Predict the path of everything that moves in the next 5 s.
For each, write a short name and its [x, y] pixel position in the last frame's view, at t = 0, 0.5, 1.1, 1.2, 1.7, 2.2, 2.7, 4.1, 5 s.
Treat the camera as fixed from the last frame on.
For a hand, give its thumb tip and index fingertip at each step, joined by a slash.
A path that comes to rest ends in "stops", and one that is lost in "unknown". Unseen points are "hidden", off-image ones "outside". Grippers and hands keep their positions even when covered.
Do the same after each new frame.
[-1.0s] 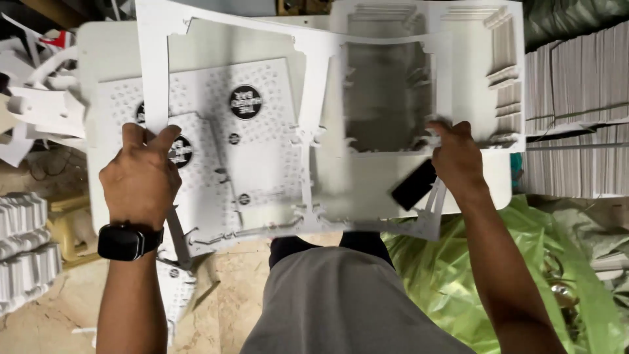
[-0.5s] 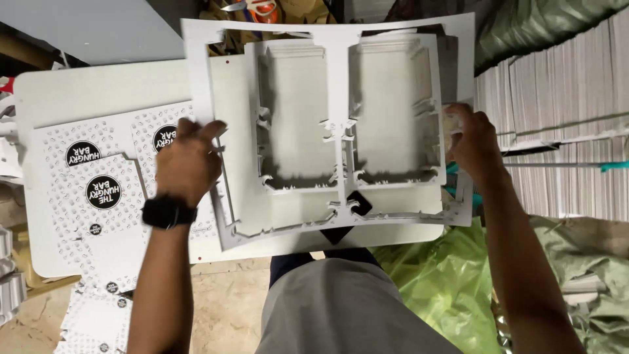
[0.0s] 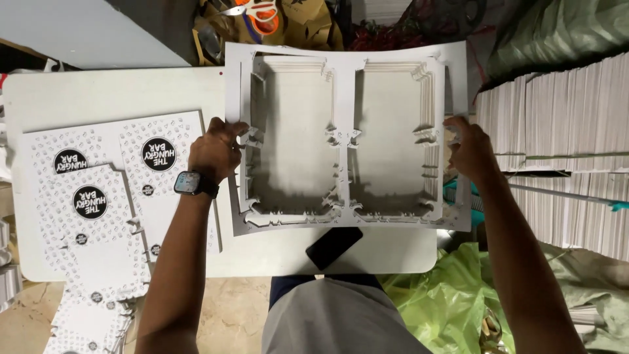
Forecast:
left hand: [233, 149]/[245, 132] [252, 146]/[257, 129] [253, 158]/[230, 116] [252, 163]/[226, 139] [246, 173]/[240, 169] [246, 173]/[239, 170] [245, 172]/[240, 170] [252, 221]/[254, 200] [246, 144]/[257, 132]
right hand: [453, 144]/[444, 124] [424, 149]/[421, 125] [429, 154]/[447, 119] [437, 145]/[450, 125] [453, 164]/[457, 160] [441, 179]/[451, 177] [441, 176]/[454, 167] [434, 146]/[436, 123] [433, 151]/[424, 127]

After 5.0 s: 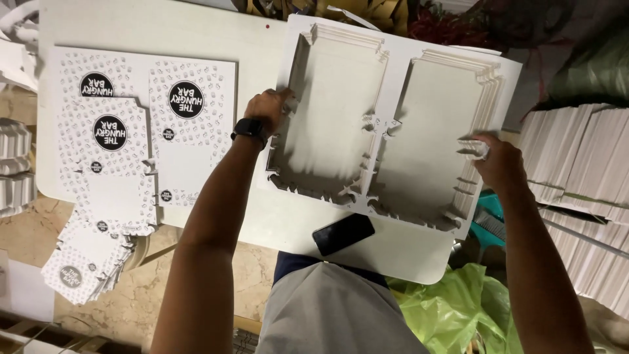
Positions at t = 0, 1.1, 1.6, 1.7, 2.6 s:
left hand: [276, 108]/[291, 98] [271, 157]/[260, 143] [277, 172]/[275, 153] [272, 177]/[276, 149] [272, 175]/[275, 169]

